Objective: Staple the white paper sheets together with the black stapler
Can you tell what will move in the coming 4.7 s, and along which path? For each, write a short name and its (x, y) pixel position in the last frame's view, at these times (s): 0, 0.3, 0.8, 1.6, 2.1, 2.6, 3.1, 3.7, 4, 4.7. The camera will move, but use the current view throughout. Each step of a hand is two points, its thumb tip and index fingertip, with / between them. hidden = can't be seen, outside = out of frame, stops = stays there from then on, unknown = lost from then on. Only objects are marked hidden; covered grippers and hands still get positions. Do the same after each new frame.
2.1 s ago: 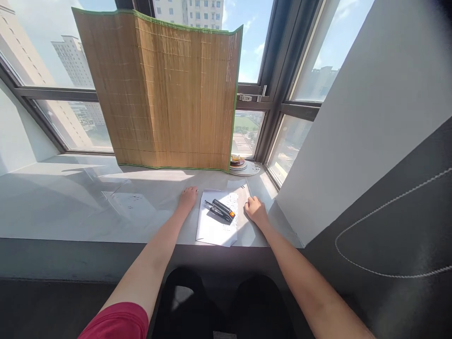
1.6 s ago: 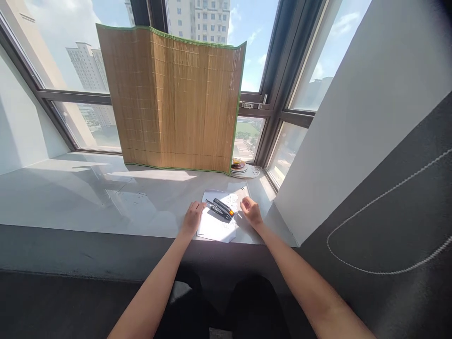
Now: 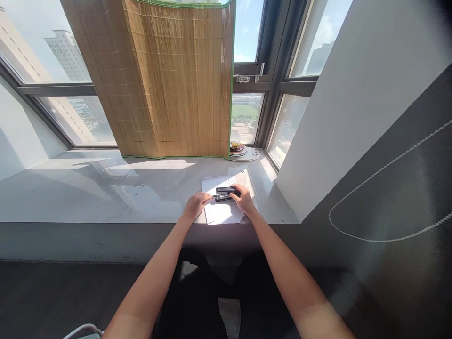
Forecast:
black stapler: (226, 193) (229, 193) (222, 202) (254, 202) (254, 201) (254, 200) (250, 200) stops
left hand: (207, 200)/(212, 200) (207, 199)/(212, 198) (208, 203)/(213, 199) (234, 212)/(237, 205) (241, 212)/(243, 205) (246, 215)/(244, 200) (248, 213)/(239, 193) (249, 214)/(245, 194) stops
right hand: (231, 194)/(229, 189) (235, 192)/(231, 188) (225, 202)/(222, 196) (256, 204)/(251, 197) (258, 202)/(252, 195) (258, 201)/(252, 194) (255, 204)/(245, 193) (249, 205)/(242, 194) stops

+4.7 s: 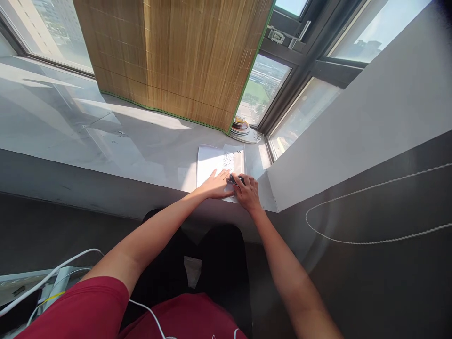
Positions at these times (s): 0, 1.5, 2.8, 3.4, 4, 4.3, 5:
black stapler: (235, 180) (238, 177) (213, 161) (231, 171) stops
white paper sheets: (216, 170) (216, 171) (214, 171) (232, 181) (229, 176) (200, 170) (188, 170)
left hand: (235, 193)/(236, 175) (232, 194)/(228, 169) (155, 157)/(142, 152) stops
right hand: (235, 185)/(231, 174) (241, 181)/(241, 171) (213, 166)/(217, 166) (250, 159)/(246, 155) (232, 157)/(233, 152) (203, 149)/(204, 143) (194, 148)/(198, 141)

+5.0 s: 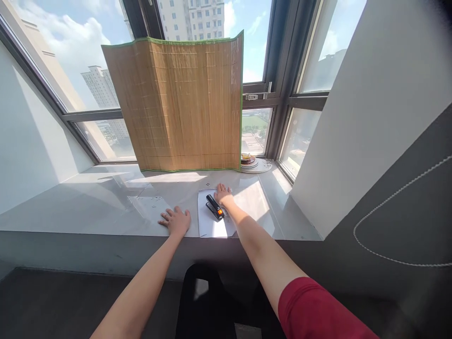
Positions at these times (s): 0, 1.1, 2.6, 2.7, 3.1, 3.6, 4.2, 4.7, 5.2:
black stapler: (215, 207) (215, 207) (234, 201) (234, 200) (234, 201) (232, 202) (230, 202) (220, 216) (236, 198)
white paper sheets: (215, 214) (235, 213) stops
left hand: (185, 211)/(176, 210) (216, 216)/(219, 210) (224, 216)/(222, 208) (224, 216)/(222, 207) (224, 216)/(222, 210) (224, 216)/(222, 211) (221, 212)/(215, 200) (197, 208)/(211, 200) (195, 210)/(210, 202)
right hand: (215, 192)/(218, 185) (233, 191)/(232, 189) (244, 200)/(242, 193) (247, 200)/(246, 192) (248, 199)/(247, 207) unknown

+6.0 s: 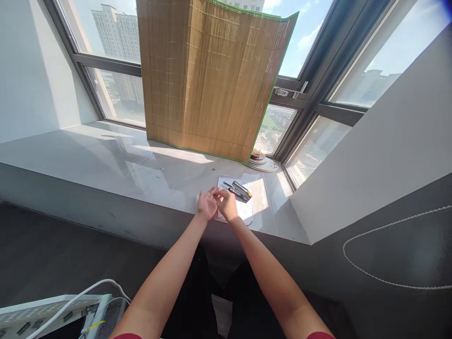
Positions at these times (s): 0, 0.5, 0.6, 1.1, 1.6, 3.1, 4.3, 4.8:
left hand: (201, 189)/(214, 185) (205, 189)/(214, 189) (206, 189)/(214, 190) (214, 193)/(214, 193) (212, 175)/(211, 173) (214, 184)/(216, 185) (224, 192)/(225, 191) (225, 194)/(226, 193)
right hand: (218, 193)/(214, 195) (263, 193)/(258, 194) (261, 189)/(256, 189) (259, 192)/(256, 189) (257, 199)/(254, 199) (256, 198)/(255, 196) (240, 196)/(239, 190) (239, 197)/(238, 191)

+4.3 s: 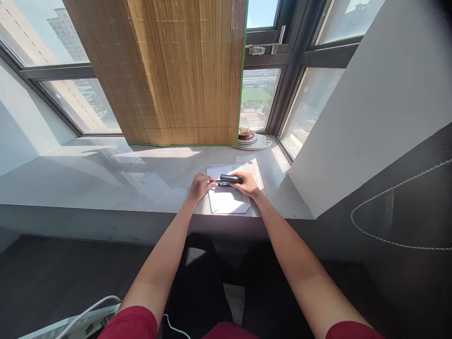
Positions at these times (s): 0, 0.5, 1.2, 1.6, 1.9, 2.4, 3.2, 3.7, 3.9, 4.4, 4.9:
black stapler: (229, 181) (228, 183) (231, 179) (227, 185) (226, 188) (223, 189) (224, 189) (233, 189) (246, 190) (239, 189) (239, 189)
white paper sheets: (228, 190) (228, 190) (228, 190) (228, 190) (228, 190) (228, 190) (228, 190) (238, 192) (250, 194) (252, 194) (244, 191)
left hand: (214, 183)/(215, 182) (215, 186)/(216, 185) (214, 182)/(213, 181) (217, 187)/(215, 185) (216, 192)/(217, 184) (206, 179)/(210, 179) (211, 180)/(216, 180) (211, 180)/(216, 178) (210, 181)/(216, 180) (173, 187)/(174, 180) (175, 187)/(175, 180)
right hand: (230, 184)/(229, 179) (229, 186)/(228, 180) (231, 183)/(231, 175) (228, 189)/(226, 182) (227, 193)/(223, 185) (224, 192)/(223, 184) (227, 193)/(226, 185) (236, 193)/(235, 186) (247, 194)/(246, 186) (255, 167)/(251, 167) (238, 171)/(238, 165)

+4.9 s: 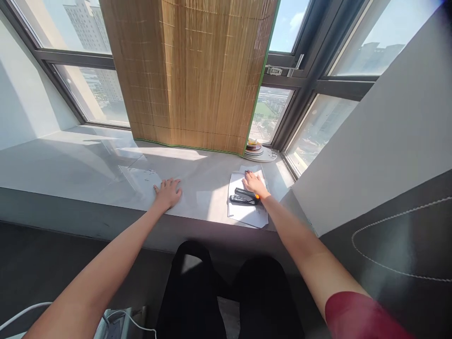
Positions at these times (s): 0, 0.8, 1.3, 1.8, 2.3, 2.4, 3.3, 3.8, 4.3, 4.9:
black stapler: (244, 197) (244, 197) (244, 197) (244, 197) (244, 193) (244, 192) (243, 191) (238, 191) (205, 193) (238, 191)
white paper sheets: (247, 201) (206, 195) (238, 200) (238, 200) (234, 197) stops
left hand: (179, 188)/(180, 181) (178, 188)/(180, 182) (205, 187)/(212, 183) (219, 194)/(226, 190) (215, 193)/(222, 188) (216, 193)/(221, 189) (216, 194)/(220, 186) (207, 182)/(210, 177) (190, 178)/(201, 174) (205, 180)/(207, 178)
right hand: (243, 179)/(244, 173) (206, 174)/(209, 166) (236, 178)/(237, 173) (242, 176)/(237, 175) (245, 196)/(245, 190) (246, 195)/(245, 188) (254, 188)/(255, 198) (237, 191)/(240, 189) (208, 200)/(204, 204) (241, 193)/(244, 194)

